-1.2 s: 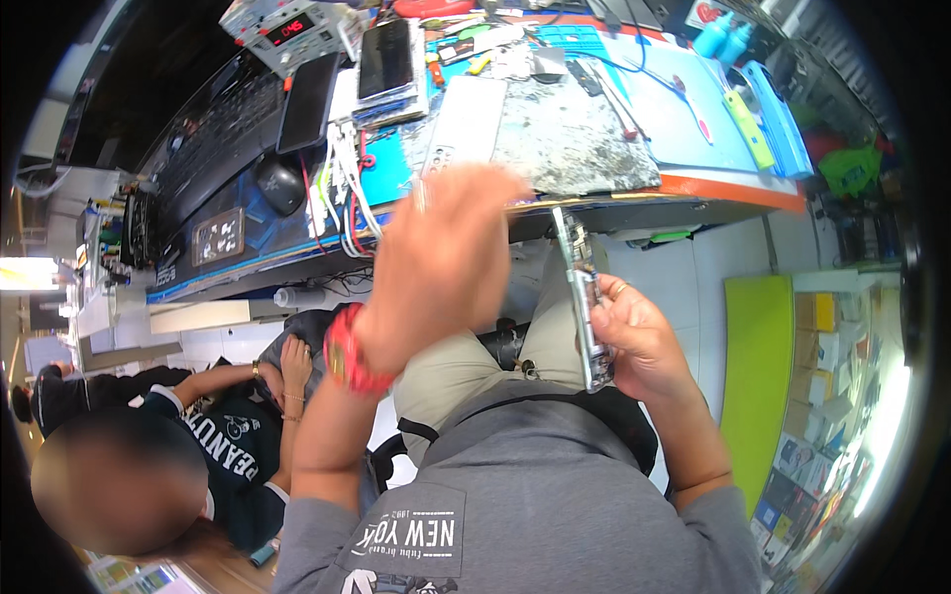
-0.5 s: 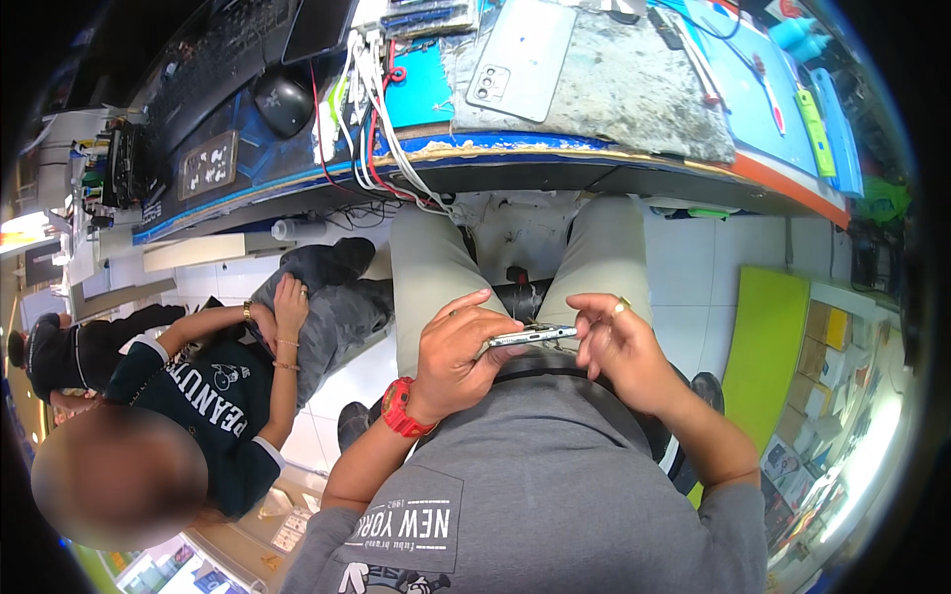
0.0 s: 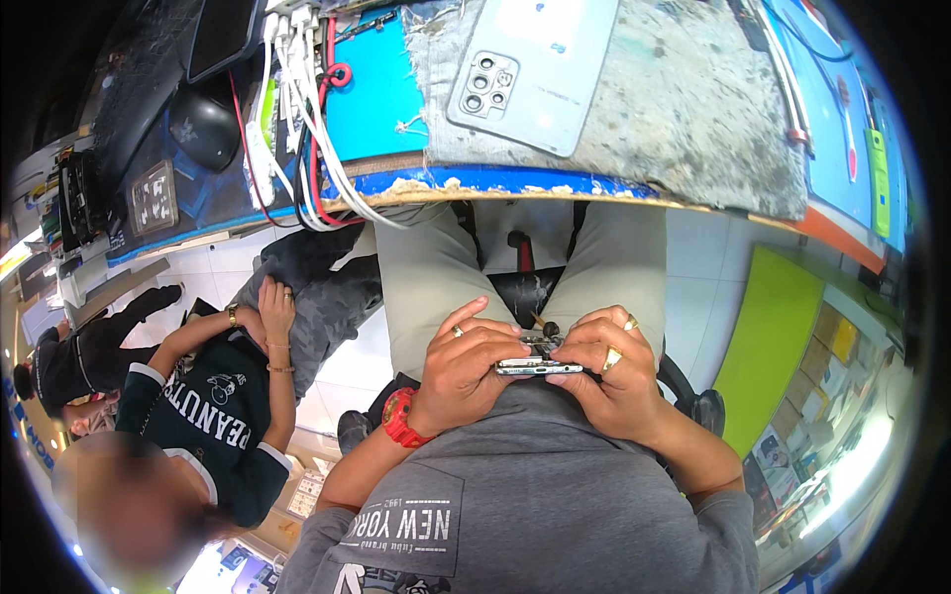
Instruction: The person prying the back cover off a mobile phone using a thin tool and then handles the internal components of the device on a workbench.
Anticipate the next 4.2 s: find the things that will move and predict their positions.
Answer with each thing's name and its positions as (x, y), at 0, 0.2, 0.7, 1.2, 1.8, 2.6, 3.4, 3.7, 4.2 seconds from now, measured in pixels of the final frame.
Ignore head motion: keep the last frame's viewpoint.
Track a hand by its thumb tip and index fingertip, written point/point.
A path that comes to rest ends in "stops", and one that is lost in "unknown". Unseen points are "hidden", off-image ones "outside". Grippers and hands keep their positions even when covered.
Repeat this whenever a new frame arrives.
opened smartphone with exposed internals: (538, 364) (537, 351) (533, 347) (526, 345) (523, 345) (518, 350) (458, 397) (450, 417) (442, 419)
left hand: (521, 363)/(526, 353) (517, 353)/(524, 342) (514, 351)/(518, 336) (506, 347)/(513, 334) (504, 348)/(511, 335) (496, 349)/(504, 338) (433, 414)/(442, 419) (426, 428)/(436, 435) (418, 430)/(423, 437)
right hand: (549, 380)/(557, 356) (548, 364)/(555, 342) (538, 357)/(545, 335) (531, 356)/(536, 334) (530, 357)/(534, 334) (527, 362)/(530, 339) (567, 41)/outside (557, 32)/outside (556, 35)/outside

